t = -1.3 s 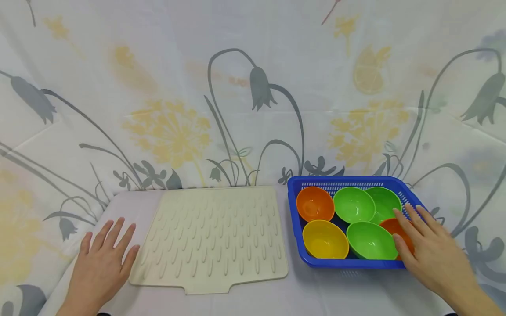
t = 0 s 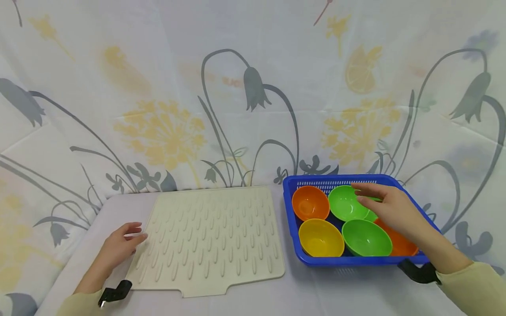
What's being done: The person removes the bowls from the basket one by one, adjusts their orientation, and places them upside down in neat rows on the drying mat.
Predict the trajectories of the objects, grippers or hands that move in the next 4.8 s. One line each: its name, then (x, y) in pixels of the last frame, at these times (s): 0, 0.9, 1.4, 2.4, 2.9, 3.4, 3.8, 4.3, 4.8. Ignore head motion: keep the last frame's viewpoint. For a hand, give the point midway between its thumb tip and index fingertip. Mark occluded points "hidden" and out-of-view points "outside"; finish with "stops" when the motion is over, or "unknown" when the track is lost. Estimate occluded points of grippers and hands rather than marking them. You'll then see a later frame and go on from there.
orange plastic bowl: (311, 204) (311, 204) (311, 204) (311, 205) (313, 201) (321, 190) (323, 191) (319, 197) (306, 207)
left hand: (148, 228) (149, 237) (150, 237) (150, 238) (150, 237) (150, 238) (149, 238) (150, 236) (175, 221)
right hand: (353, 191) (324, 184) (320, 189) (320, 191) (323, 186) (335, 179) (338, 181) (333, 188) (320, 194)

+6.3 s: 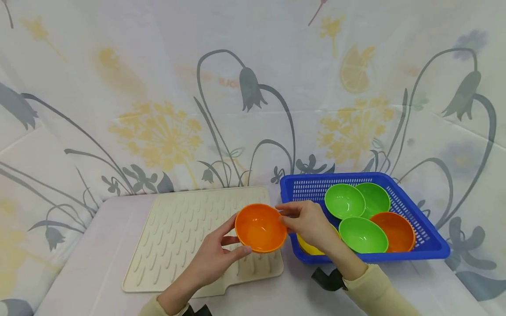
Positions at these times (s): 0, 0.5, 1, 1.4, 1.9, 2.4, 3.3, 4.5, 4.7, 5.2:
orange plastic bowl: (261, 228) (252, 233) (252, 237) (250, 233) (243, 231) (245, 235) (245, 233) (203, 208) (196, 203) (180, 202)
left hand: (250, 227) (243, 231) (240, 236) (236, 235) (233, 241) (233, 239) (236, 234) (199, 208) (192, 204) (177, 202)
right hand: (279, 213) (272, 219) (269, 227) (267, 226) (256, 228) (255, 226) (254, 227) (216, 207) (211, 204) (199, 208)

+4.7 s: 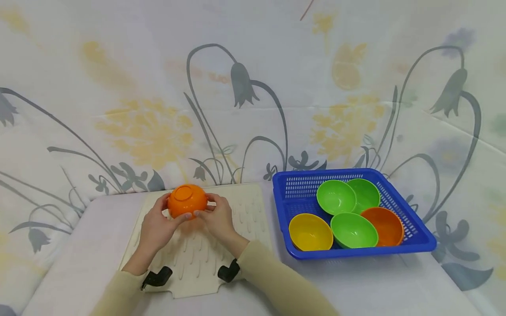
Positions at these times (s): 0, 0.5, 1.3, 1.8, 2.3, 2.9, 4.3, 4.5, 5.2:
orange plastic bowl: (187, 202) (171, 201) (168, 204) stops
left hand: (184, 202) (169, 201) (164, 205) stops
right hand: (203, 202) (191, 206) (184, 212) (184, 214) (185, 207) (200, 191) (301, 206) (304, 213) (309, 216)

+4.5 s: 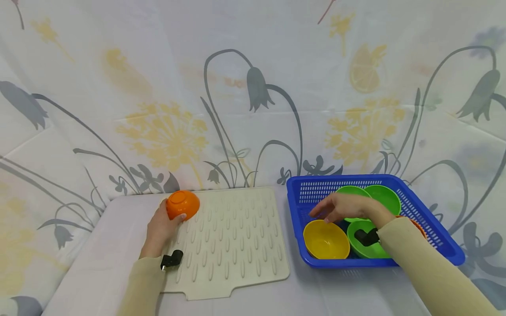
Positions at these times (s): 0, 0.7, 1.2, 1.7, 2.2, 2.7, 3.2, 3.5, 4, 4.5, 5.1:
yellow plastic bowl: (327, 240) (327, 240) (328, 235) (329, 211) (315, 212) (303, 220) (291, 234) (285, 241) (271, 241) (263, 239) (260, 240)
left hand: (178, 208) (178, 207) (178, 207) (178, 208) (178, 207) (175, 206) (183, 207) (205, 215) (246, 236) (256, 240) (252, 239)
right hand: (318, 219) (324, 222) (327, 216) (333, 196) (325, 195) (314, 204) (303, 217) (298, 221) (286, 222) (280, 222) (275, 223)

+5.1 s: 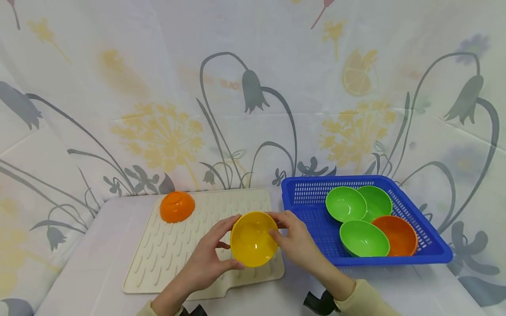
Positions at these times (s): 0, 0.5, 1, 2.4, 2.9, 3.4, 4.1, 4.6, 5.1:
yellow plastic bowl: (255, 240) (253, 242) (253, 238) (250, 237) (246, 236) (238, 236) (230, 231) (225, 219) (219, 209)
left hand: (247, 238) (243, 238) (242, 238) (239, 237) (237, 236) (235, 231) (226, 227) (223, 216) (218, 207)
right hand: (270, 222) (269, 225) (271, 224) (263, 223) (262, 224) (254, 228) (242, 226) (238, 215) (234, 205)

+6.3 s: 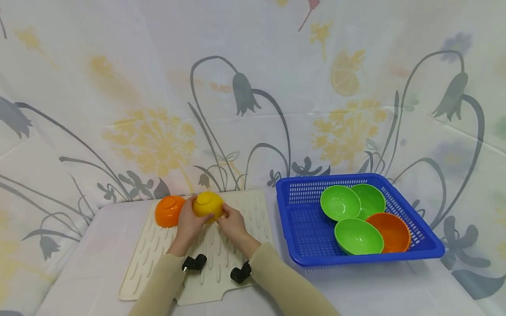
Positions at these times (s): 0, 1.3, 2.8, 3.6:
right hand: (223, 210) (224, 208) (345, 182) (353, 193)

